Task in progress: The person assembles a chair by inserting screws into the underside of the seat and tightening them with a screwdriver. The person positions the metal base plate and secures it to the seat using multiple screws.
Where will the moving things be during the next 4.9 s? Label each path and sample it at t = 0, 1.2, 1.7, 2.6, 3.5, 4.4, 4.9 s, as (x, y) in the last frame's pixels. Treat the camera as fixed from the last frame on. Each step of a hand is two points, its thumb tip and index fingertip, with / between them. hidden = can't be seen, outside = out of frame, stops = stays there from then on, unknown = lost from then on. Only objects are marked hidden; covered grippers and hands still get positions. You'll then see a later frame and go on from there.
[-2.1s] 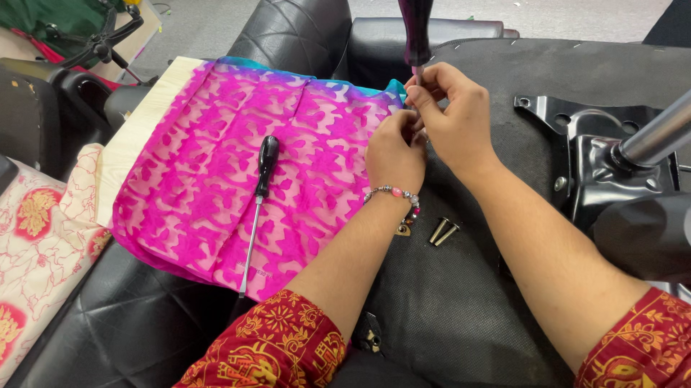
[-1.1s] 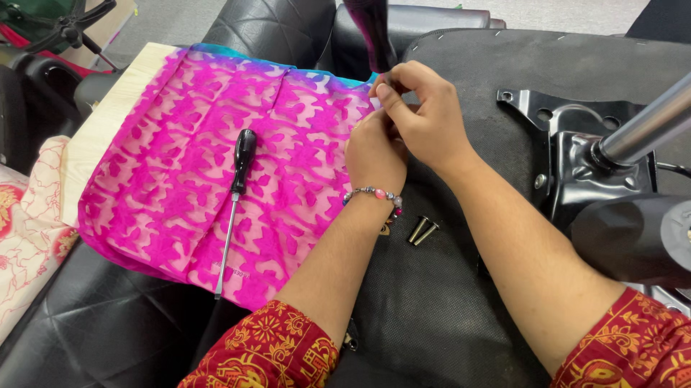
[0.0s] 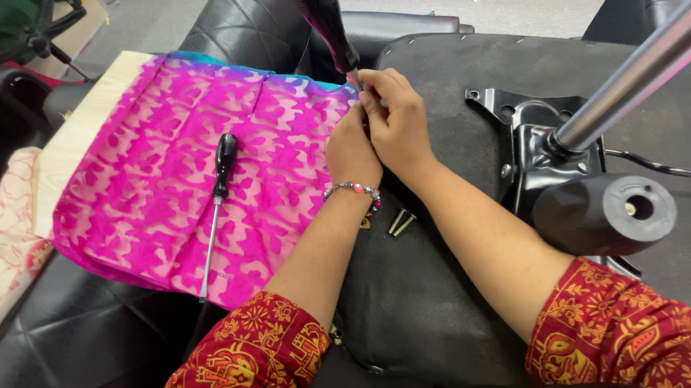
large black-handled screwdriver: (345, 59) (365, 60) (379, 52) (358, 56) (387, 46) (346, 60) (378, 48)
left hand: (373, 110)/(373, 111) (372, 115)/(370, 110) (371, 121)/(372, 116) (372, 123)/(372, 116) (380, 127)/(375, 120) (386, 117)/(375, 108) (387, 130)/(377, 116)
right hand: (363, 93)/(359, 82) (365, 95)/(373, 98) (355, 52)/(368, 30) (330, 73)/(357, 58) (360, 43)/(370, 49) (331, 70)/(347, 69) (360, 59)/(376, 54)

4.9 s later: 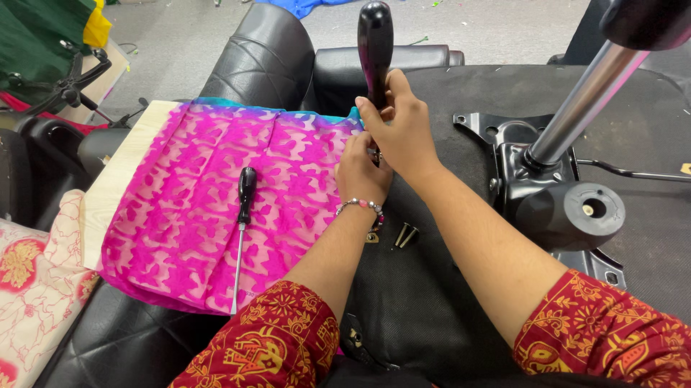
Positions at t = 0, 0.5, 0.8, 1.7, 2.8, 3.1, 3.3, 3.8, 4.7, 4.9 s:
large black-handled screwdriver: (377, 91) (366, 89) (422, 90) (413, 181) (397, 197) stops
left hand: (387, 155)/(378, 143) (379, 149)/(377, 141) (378, 150)/(379, 141) (382, 153)/(380, 147) (361, 154)/(367, 150) (360, 153)/(365, 151) (360, 152)/(362, 149) (362, 151)/(360, 147) (357, 149)/(356, 152) (357, 147)/(355, 153)
right hand: (362, 99)/(375, 93) (364, 94)/(357, 96) (395, 89)/(408, 84) (422, 162)/(405, 165) (367, 157)/(381, 151) (364, 154)/(377, 149) (367, 154)/(374, 148) (366, 160)/(371, 154) (375, 162)/(382, 167) (371, 158)/(384, 166)

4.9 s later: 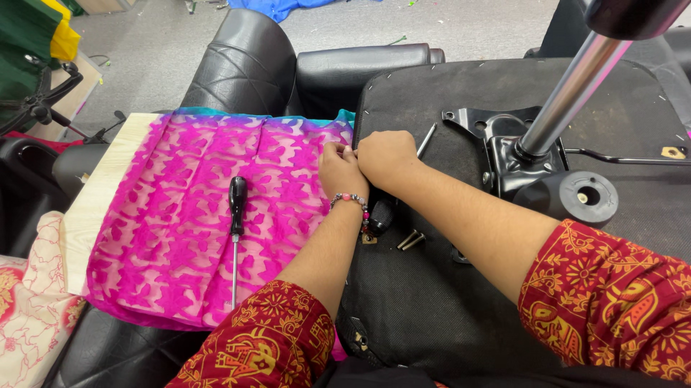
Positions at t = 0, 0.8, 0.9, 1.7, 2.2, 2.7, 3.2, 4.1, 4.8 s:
large black-handled screwdriver: (397, 194) (397, 194) (397, 194) (397, 194) (407, 181) (413, 153) (389, 126) (276, 128) (267, 105)
left hand: (346, 146)/(344, 152) (350, 151)/(346, 149) (356, 148)/(348, 147) (380, 143)/(364, 151) (383, 154)/(370, 154) (379, 154)/(371, 144) (375, 153)/(371, 147) (369, 150)/(366, 149) (368, 149)/(366, 146)
right hand: (361, 156)/(374, 163) (370, 161)/(371, 154) (369, 158)/(370, 152) (401, 133)/(392, 122) (422, 153)/(410, 154) (390, 132)/(398, 128) (388, 125)/(396, 121) (350, 114)/(356, 116) (339, 119)/(361, 124)

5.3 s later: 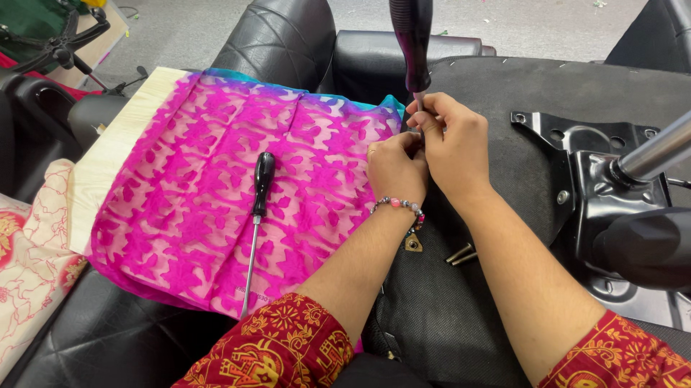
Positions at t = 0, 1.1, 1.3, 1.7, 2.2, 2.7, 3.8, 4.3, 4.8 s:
large black-handled screwdriver: (417, 78) (418, 79) (421, 82) (428, 83) (433, 78) (428, 88) (430, 88) (427, 77) (430, 80)
right hand: (419, 113)/(413, 110) (418, 109)/(417, 102) (414, 111)/(428, 109) (421, 104)/(418, 92) (422, 103)/(436, 91) (408, 107)/(430, 117) (409, 108)/(431, 117) (424, 106)/(424, 99) (414, 110)/(420, 110)

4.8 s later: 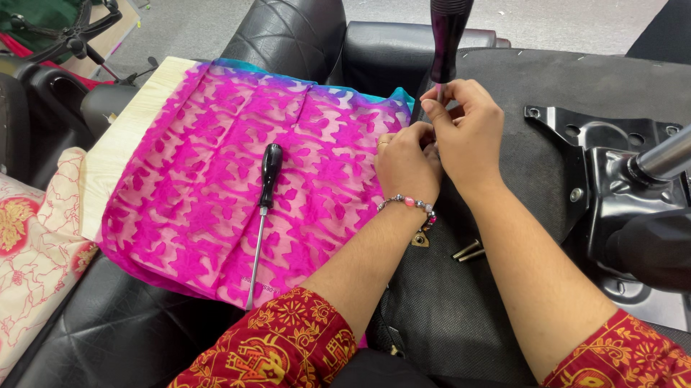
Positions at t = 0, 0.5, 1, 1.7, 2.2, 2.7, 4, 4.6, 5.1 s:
right hand: (425, 101)/(432, 100) (418, 100)/(439, 106) (434, 93)/(437, 94) (431, 87)/(431, 96) (425, 92)/(434, 96) (424, 96)/(433, 98) (425, 100)/(422, 97) (423, 101)/(437, 100) (431, 98)/(444, 94)

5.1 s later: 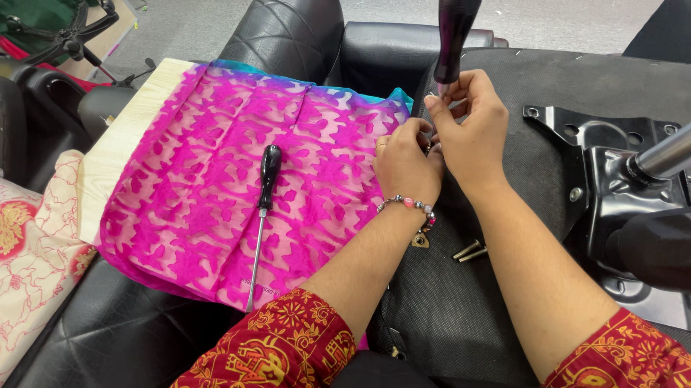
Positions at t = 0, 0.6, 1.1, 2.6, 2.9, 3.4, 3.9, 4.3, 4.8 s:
large black-handled screwdriver: (446, 70) (434, 67) (430, 78) (432, 79) (441, 73) (457, 71) (451, 73) (450, 74) (458, 65)
left hand: (438, 149)/(429, 132) (429, 144)/(429, 131) (434, 143)/(425, 131) (430, 141)/(430, 130) (431, 142)/(431, 130) (438, 144)/(433, 137) (438, 140)/(437, 131) (438, 136)/(433, 129) (436, 129)/(435, 116)
right hand: (429, 96)/(442, 92) (426, 95)/(427, 85) (414, 102)/(427, 104) (422, 99)/(437, 103) (430, 85)/(430, 76) (442, 82)/(451, 81) (456, 73)/(446, 74) (456, 78)/(443, 68) (442, 77)/(436, 67)

